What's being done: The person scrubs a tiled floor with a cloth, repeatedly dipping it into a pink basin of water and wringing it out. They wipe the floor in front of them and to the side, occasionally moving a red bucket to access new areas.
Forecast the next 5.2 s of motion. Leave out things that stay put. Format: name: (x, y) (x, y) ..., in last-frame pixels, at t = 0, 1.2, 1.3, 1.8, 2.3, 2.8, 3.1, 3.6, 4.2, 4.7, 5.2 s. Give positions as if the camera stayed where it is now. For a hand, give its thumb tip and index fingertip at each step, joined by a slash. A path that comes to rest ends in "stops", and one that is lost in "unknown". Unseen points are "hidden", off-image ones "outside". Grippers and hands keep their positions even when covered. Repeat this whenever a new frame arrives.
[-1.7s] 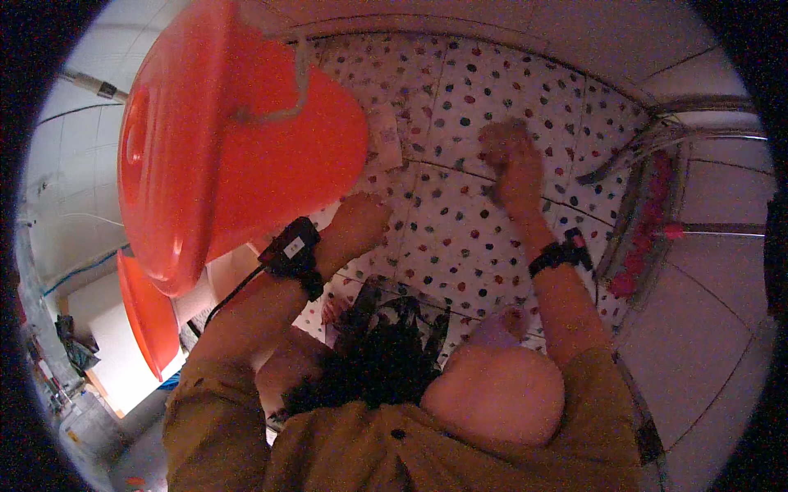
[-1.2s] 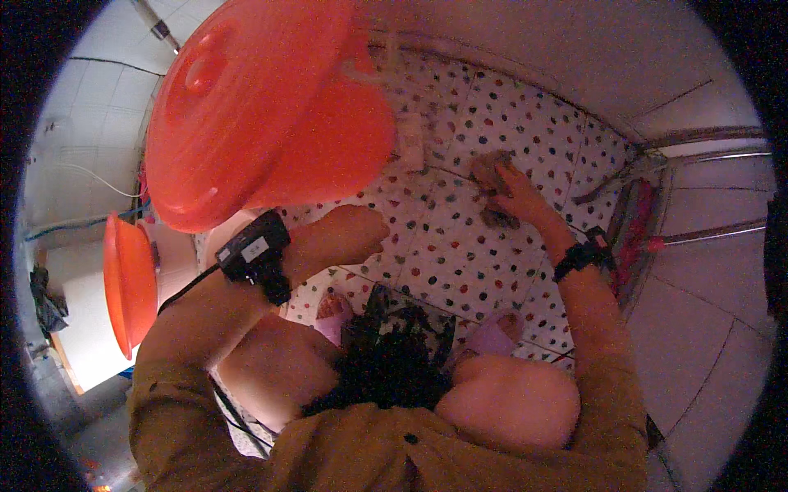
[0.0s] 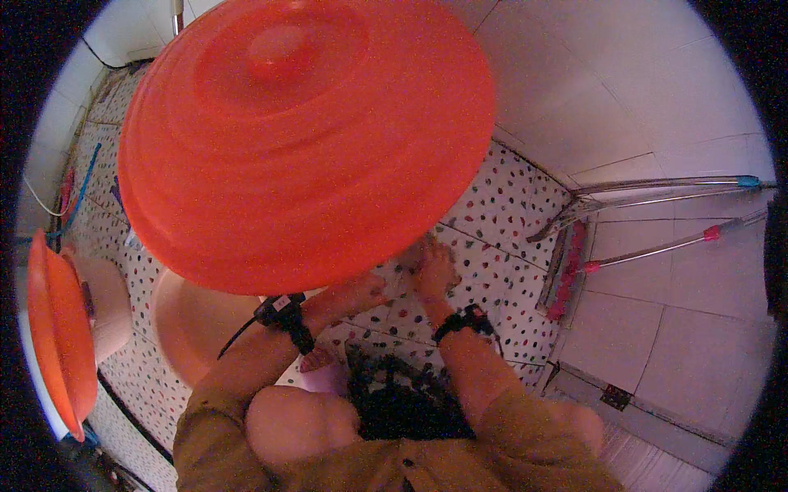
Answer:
grey-brown cleaning cloth: (415, 255) (217, 316) (213, 312) (227, 302) (240, 313) (210, 315) (208, 319) (233, 296) (243, 335) (220, 327) (223, 314)
left hand: (385, 298)/(373, 295) (200, 301)/(199, 281) (196, 300)/(194, 278) (265, 327)/(261, 305) (250, 334)/(253, 323) (188, 309)/(188, 298) (173, 293)/(171, 284) (260, 327)/(261, 309) (229, 328)/(239, 323) (206, 326)/(217, 315) (239, 331)/(226, 314)
right hand: (416, 258)/(424, 236) (235, 301)/(232, 283) (235, 301)/(236, 285) (253, 313)/(251, 288) (245, 297)/(249, 279) (216, 306)/(213, 301) (221, 311)/(224, 308) (243, 312)/(246, 286) (235, 306)/(239, 301) (205, 336)/(204, 321) (246, 304)/(237, 287)

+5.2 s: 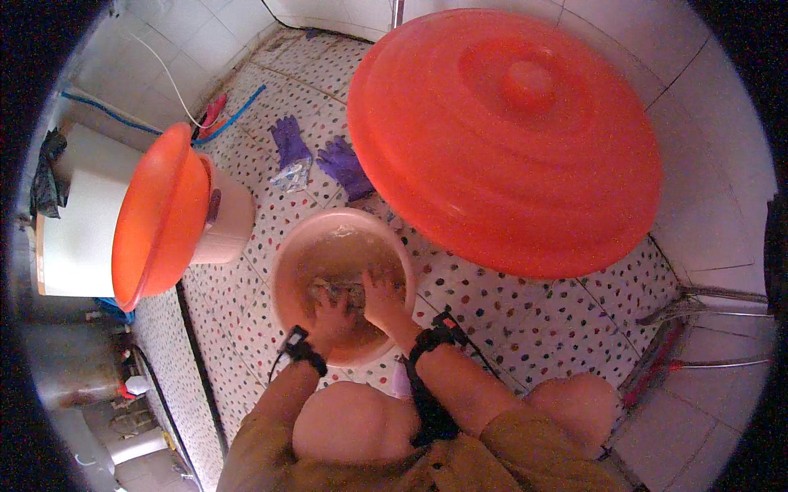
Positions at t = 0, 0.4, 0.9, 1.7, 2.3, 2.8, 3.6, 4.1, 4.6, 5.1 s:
grey-brown cleaning cloth: (342, 294) (337, 286) (348, 283) (345, 292) (329, 291) (326, 278) (329, 273) (309, 289) (333, 274) (345, 274)
left hand: (349, 314)/(343, 294) (332, 303)/(331, 290) (321, 302)/(320, 291) (336, 286)/(333, 275) (323, 296)/(324, 291) (330, 289)/(331, 284) (318, 272)/(319, 266) (310, 270)/(315, 266) (321, 272)/(311, 263) (350, 280)/(339, 267)
right hand: (372, 295)/(370, 277) (358, 290)/(359, 286) (324, 288)/(325, 288) (360, 291)/(361, 281) (342, 264)/(348, 256) (323, 294)/(327, 282) (331, 264)/(339, 264) (315, 288)/(319, 284) (340, 273)/(340, 271) (353, 265)/(357, 264)

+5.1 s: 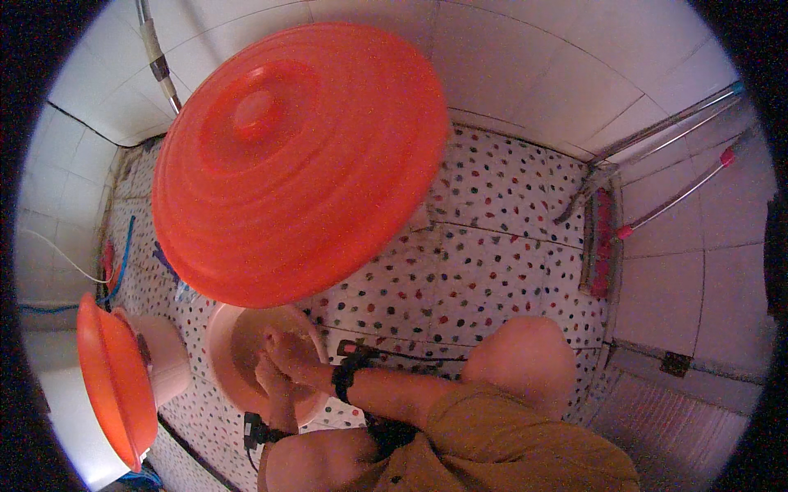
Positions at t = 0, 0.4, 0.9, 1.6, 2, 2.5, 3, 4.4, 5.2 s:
grey-brown cleaning cloth: (271, 351) (267, 361) (294, 333) (460, 285) (470, 276) (437, 313) (467, 264) (498, 237) (521, 249)
left hand: (281, 351)/(267, 346) (243, 351)/(253, 342) (265, 322)/(282, 317) (453, 317)/(454, 274) (445, 274)/(456, 253) (429, 307)/(421, 278) (392, 350)/(385, 322) (231, 478)/(231, 472) (219, 416)/(219, 409)
right hand: (268, 341)/(271, 338) (258, 343)/(258, 337) (303, 331)/(292, 309) (466, 291)/(463, 267) (503, 289)/(488, 259) (462, 326)/(445, 305) (489, 276)/(476, 267) (518, 234)/(495, 225) (522, 250)/(525, 253)

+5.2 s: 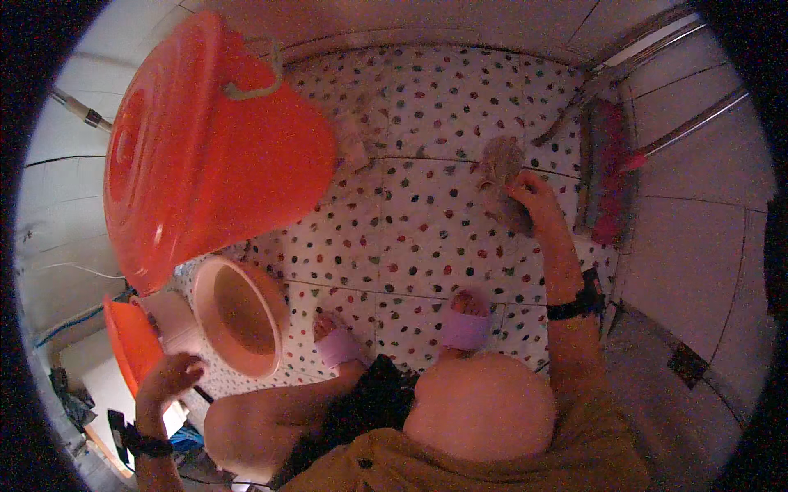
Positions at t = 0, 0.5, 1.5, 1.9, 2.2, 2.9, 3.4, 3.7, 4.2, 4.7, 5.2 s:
grey-brown cleaning cloth: (504, 182) (472, 227) (447, 229) (436, 231) (479, 232) (573, 249) (566, 249) (561, 246) (558, 249) (573, 297) (591, 276)
left hand: (199, 374)/(202, 368) (263, 308)/(272, 289) (417, 201)/(419, 193) (417, 232)/(415, 215) (439, 237)/(439, 217) (484, 280)/(488, 272) (440, 261)/(443, 255) (449, 258)/(452, 255) (438, 255)/(442, 249) (419, 236)/(422, 233) (418, 242)/(422, 239)
right hand: (504, 183)/(510, 186) (479, 227)/(491, 230) (477, 222)/(483, 224) (460, 234)/(471, 221) (527, 237)/(536, 219) (598, 241)/(620, 239) (575, 226)/(615, 228) (573, 219)/(610, 225) (572, 232)/(588, 222) (602, 280)/(618, 275) (580, 266)/(602, 260)

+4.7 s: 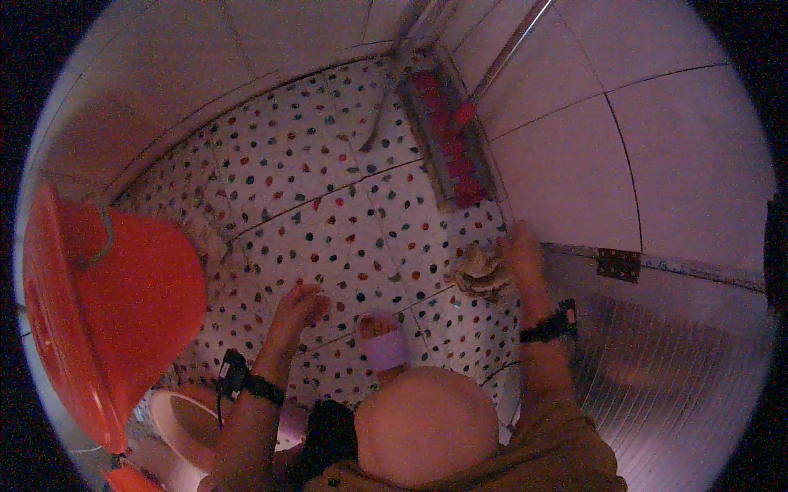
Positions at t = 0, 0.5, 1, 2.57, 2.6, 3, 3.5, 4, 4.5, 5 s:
grey-brown cleaning cloth: (484, 271) (490, 246) (345, 249) (364, 254) (365, 253) (370, 249) (343, 237) (294, 183) (255, 156) (236, 165)
left hand: (316, 294)/(319, 288) (319, 298)/(322, 293) (312, 325)/(312, 317) (287, 295)/(288, 294) (289, 292)/(290, 291) (296, 301)/(296, 294) (267, 325)/(268, 318) (264, 313)/(258, 297) (254, 313)/(245, 282) (252, 314)/(242, 283)
right hand: (503, 243)/(516, 231) (475, 243)/(493, 228) (330, 277)/(325, 256) (361, 267)/(350, 234) (362, 266)/(347, 234) (372, 267)/(368, 229) (337, 246)/(334, 214) (290, 185)/(285, 153) (241, 149)/(238, 123) (238, 156)/(231, 133)

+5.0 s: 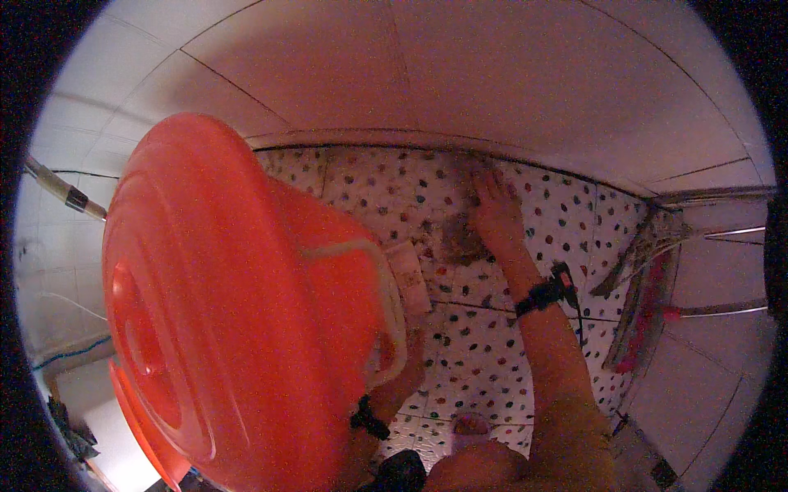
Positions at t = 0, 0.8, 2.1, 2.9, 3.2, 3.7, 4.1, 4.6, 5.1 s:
grey-brown cleaning cloth: (468, 212) (476, 208) (439, 302) (427, 361) (441, 385) (507, 308) (401, 392) (507, 329) (421, 356)
left hand: (415, 356)/(421, 327) (413, 355)/(414, 329) (418, 357)/(416, 338) (400, 381)/(398, 368) (389, 397)/(388, 387) (385, 397)/(383, 390) (371, 399)/(367, 392) (387, 392)/(383, 390) (391, 395)/(387, 389)
right hand: (474, 203)/(477, 174) (481, 197)/(483, 170) (432, 316)/(418, 301) (424, 375)/(411, 366) (463, 370)/(448, 361) (498, 310)/(504, 292) (390, 403)/(380, 390) (511, 314)/(528, 292) (426, 367)/(414, 358)

